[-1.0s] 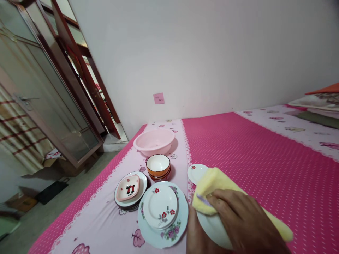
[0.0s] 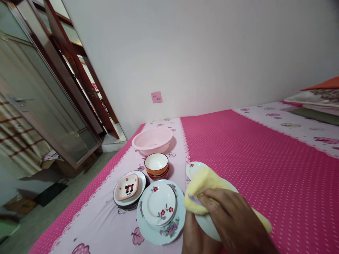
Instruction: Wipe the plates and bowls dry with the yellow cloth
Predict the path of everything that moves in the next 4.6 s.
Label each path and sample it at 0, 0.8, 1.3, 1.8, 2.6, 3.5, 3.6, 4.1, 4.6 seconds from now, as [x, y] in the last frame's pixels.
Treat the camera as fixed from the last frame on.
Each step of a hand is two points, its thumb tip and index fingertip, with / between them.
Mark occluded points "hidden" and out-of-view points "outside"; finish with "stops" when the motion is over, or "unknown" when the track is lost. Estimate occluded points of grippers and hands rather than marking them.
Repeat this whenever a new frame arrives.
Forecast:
yellow cloth: [209, 189] [198, 215] [220, 184] [211, 185] hidden [225, 183] [225, 183] [218, 199] [228, 187]
small white plate with red flowers: [212, 212] [212, 210] [212, 209] [198, 199] [212, 215] [214, 222] [210, 219] [188, 197] [205, 203]
right hand: [212, 210]/[199, 198] [189, 226]/[192, 238] [222, 195]/[210, 182] [226, 204]/[213, 193] unknown

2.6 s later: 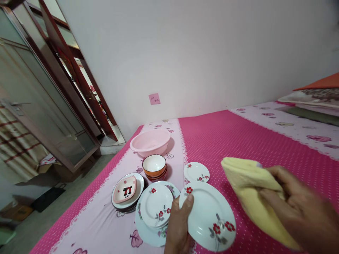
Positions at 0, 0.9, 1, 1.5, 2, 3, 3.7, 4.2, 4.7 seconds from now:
yellow cloth: hidden [220, 183] [219, 183] [214, 198] [222, 187] [225, 198] [205, 222] [220, 221] [220, 192]
small white plate with red flowers: [208, 215] [210, 221] [207, 219] [185, 198] [201, 203] [202, 214] [180, 197] [190, 202] [197, 186]
left hand: [191, 192]/[192, 191] [192, 194]/[190, 189] [189, 192]/[188, 187] [169, 188]/[165, 185] [184, 188]/[183, 183] [183, 189]/[183, 189] [165, 188]/[160, 185] [173, 185]/[168, 180] [176, 185]/[176, 179]

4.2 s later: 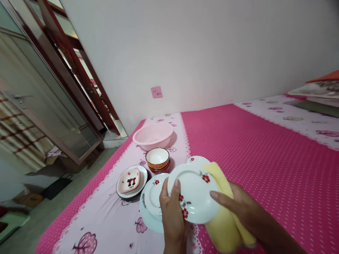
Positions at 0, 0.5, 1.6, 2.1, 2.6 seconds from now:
yellow cloth: [225, 212] [225, 184] [195, 208] [211, 185] [191, 218]
small white plate with red flowers: [194, 193] [202, 178] [199, 179] [194, 194] [194, 187]
left hand: [177, 177]/[171, 172] [180, 177]/[180, 171] [172, 199]/[184, 195] [171, 181]/[189, 172] [170, 190]/[187, 190]
right hand: [209, 193]/[198, 183] [214, 187]/[213, 175] [195, 227]/[180, 211] [224, 197]/[206, 185] [194, 226]/[184, 224]

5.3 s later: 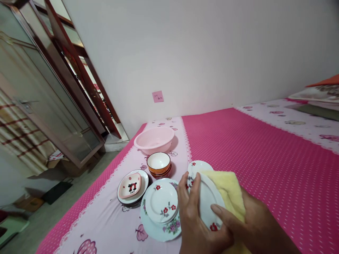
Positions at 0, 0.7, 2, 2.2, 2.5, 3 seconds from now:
yellow cloth: [229, 194] [242, 191] [250, 176] [235, 184] [235, 188] [238, 190]
small white plate with red flowers: [207, 202] [215, 187] [199, 187] [209, 203] [211, 204] [206, 186]
left hand: [221, 208]/[198, 175] [207, 193]/[205, 184] [178, 185]/[183, 182] [180, 185]/[185, 185] [181, 183]/[189, 183] [195, 188]/[184, 175]
right hand: [216, 197]/[211, 178] [227, 179]/[222, 172] [248, 172]/[246, 169] [229, 180]/[224, 174] [227, 182]/[223, 178] [238, 172]/[237, 174]

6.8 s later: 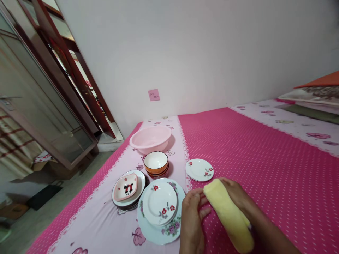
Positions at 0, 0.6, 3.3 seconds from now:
yellow cloth: hidden [223, 220] [225, 211]
left hand: [200, 190]/[204, 191] [201, 191]/[203, 191] [196, 185]/[193, 180]

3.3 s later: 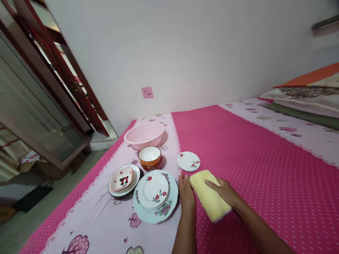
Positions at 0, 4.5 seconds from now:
small white plate with red flowers: [154, 189] outside
left hand: [186, 175]/[184, 171] outside/[192, 252]

